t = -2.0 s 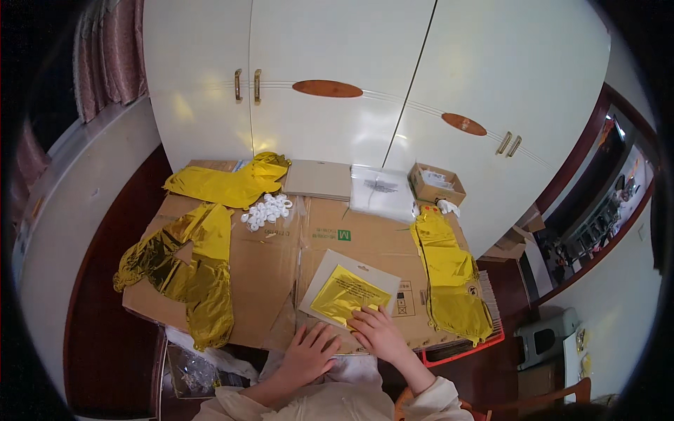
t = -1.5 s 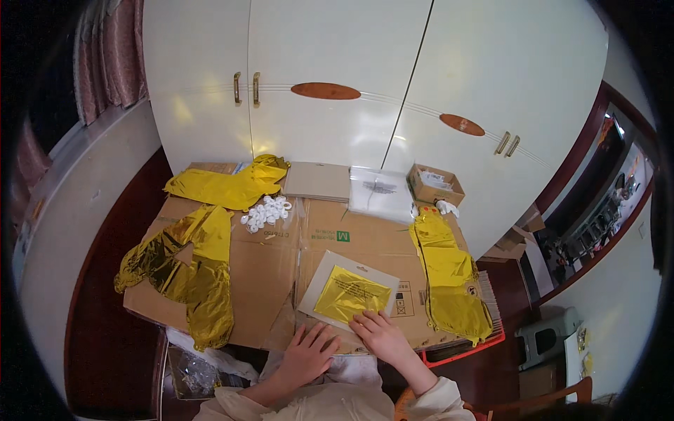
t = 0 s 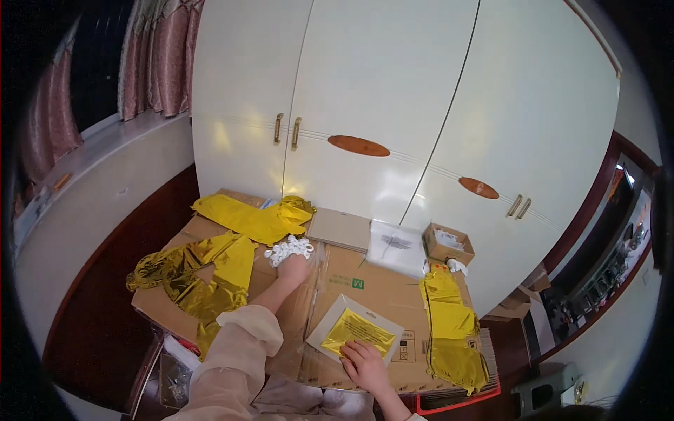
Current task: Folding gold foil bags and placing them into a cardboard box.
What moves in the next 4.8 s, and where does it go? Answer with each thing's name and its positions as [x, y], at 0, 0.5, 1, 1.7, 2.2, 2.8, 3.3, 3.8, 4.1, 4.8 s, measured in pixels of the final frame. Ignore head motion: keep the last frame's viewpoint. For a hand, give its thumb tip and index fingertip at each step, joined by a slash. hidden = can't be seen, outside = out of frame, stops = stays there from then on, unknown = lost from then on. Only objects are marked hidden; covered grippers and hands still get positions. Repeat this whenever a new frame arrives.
left hand: [305, 266]/[301, 266] [277, 265]/[274, 263] [321, 359]/[325, 354] [355, 382]/[348, 358] [338, 391]/[335, 376] [300, 265]/[299, 265] [298, 277]/[290, 277] [299, 366]/[291, 365] [298, 366]/[293, 365] [308, 356]/[308, 352]
right hand: [343, 360]/[344, 348] [345, 363]/[344, 349] [354, 354]/[357, 350] [354, 355]/[357, 352] [349, 360]/[354, 351] [336, 341]/[344, 319] [335, 341]/[344, 318] [331, 342]/[339, 320] [332, 344]/[342, 328] [333, 343]/[341, 328]

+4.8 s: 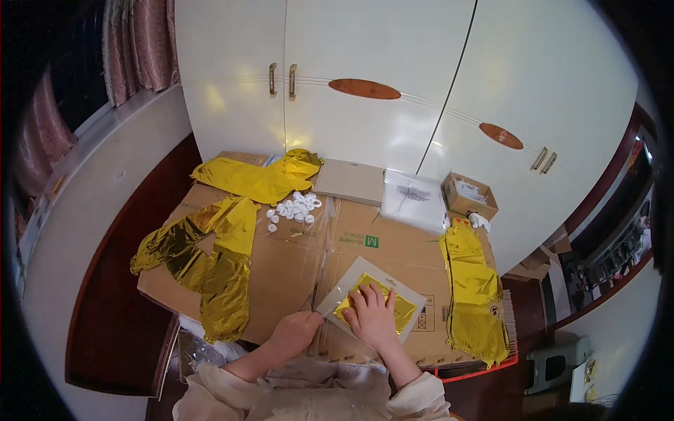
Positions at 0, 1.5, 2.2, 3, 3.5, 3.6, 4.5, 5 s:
left hand: [319, 326]/[318, 322] [319, 324]/[319, 320] [314, 324]/[310, 322] [326, 331]/[330, 323] [325, 341]/[331, 332] [327, 339]/[331, 331] [314, 329]/[331, 318] [320, 347]/[333, 330]
right hand: [346, 310]/[354, 292] [346, 314]/[349, 304] [346, 314]/[348, 301] [345, 323]/[346, 300] [347, 326]/[343, 306] [348, 326]/[344, 306] [319, 348]/[322, 344] [385, 348]/[385, 345]

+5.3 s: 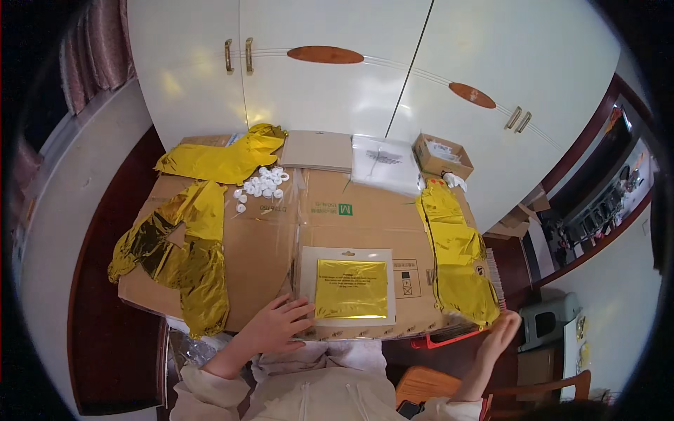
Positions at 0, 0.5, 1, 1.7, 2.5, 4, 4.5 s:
clear packet with card and folded gold foil: [349, 287] [345, 295] [347, 297] [346, 295] [342, 306] [337, 306] [403, 352]
left hand: [303, 344]/[311, 322] [302, 342]/[303, 336] [302, 331]/[299, 330] [343, 354]/[342, 327] [299, 351]/[292, 332] [296, 318]/[305, 312] [383, 360]/[394, 351]
right hand: [505, 315]/[503, 319] [383, 348]/[386, 329] [383, 333]/[390, 336] [370, 346]/[360, 327] [388, 338]/[390, 339] [383, 325]/[395, 309] [445, 337]/[446, 324]

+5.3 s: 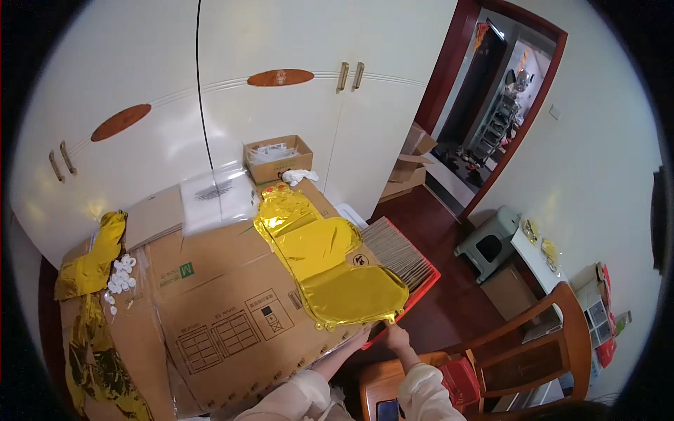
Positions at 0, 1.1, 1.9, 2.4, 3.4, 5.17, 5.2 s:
left hand: [370, 327]/[368, 320] [374, 326]/[370, 318] [370, 324]/[365, 315] [331, 394]/[326, 369] outside unknown
right hand: [382, 334]/[384, 318] [389, 316]/[389, 314] [379, 312]/[382, 309] [365, 354]/[359, 346] [164, 415]/[152, 408] [137, 395]/[121, 366] [137, 396]/[121, 367]

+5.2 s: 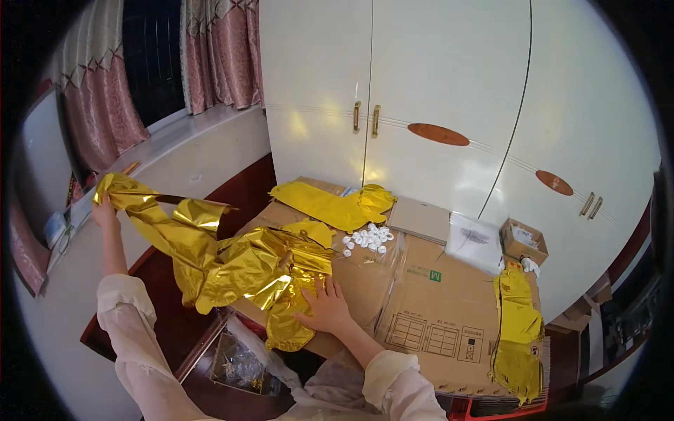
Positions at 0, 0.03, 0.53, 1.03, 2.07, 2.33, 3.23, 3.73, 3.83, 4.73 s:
gold foil letter A balloon: [179, 234] [172, 232] [117, 233] [258, 252] [380, 329] [415, 323] [409, 313] [425, 313] stops
left hand: [105, 190]/[102, 192] [98, 190]/[96, 192] [60, 210]/[59, 211] [319, 287]/[331, 269] [435, 409]/[451, 400] [389, 336]/[398, 311] [312, 313]/[312, 282] [423, 333]/[439, 309] [429, 335]/[444, 310] [432, 334]/[445, 310]
right hand: [296, 314]/[304, 287] [294, 314]/[302, 287] [295, 297]/[309, 272] [368, 254]/[348, 256] [412, 346]/[410, 323] [437, 322]/[438, 301] [438, 327]/[445, 311] [463, 309]/[466, 309] [464, 308]/[467, 307] [500, 348]/[509, 335]

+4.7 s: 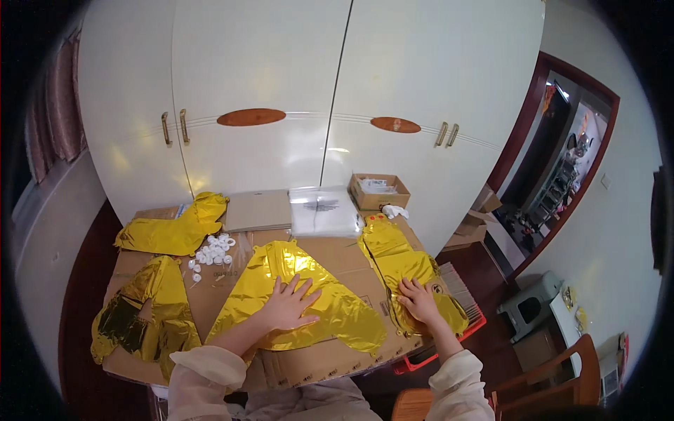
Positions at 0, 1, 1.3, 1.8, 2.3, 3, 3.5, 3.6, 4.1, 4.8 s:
long gold foil balloon: [408, 274] [442, 251] [472, 215] [404, 264] [298, 306] [305, 304] stops
left hand: [317, 320]/[318, 292] [398, 320]/[406, 307] [400, 324]/[409, 307] [367, 267]/[370, 267] [287, 278]/[267, 260] [282, 268]/[279, 265] [274, 284]/[269, 260] [296, 309]/[292, 282] [302, 313]/[296, 286] [188, 247]/[189, 242]
right hand: [398, 300]/[400, 285] [468, 243]/[464, 245] [502, 202]/[497, 205] [402, 237]/[400, 232] [290, 343]/[288, 335] [291, 350]/[292, 337] [326, 337]/[324, 321] [343, 323]/[342, 305] [340, 322]/[338, 302] [255, 278]/[249, 263]

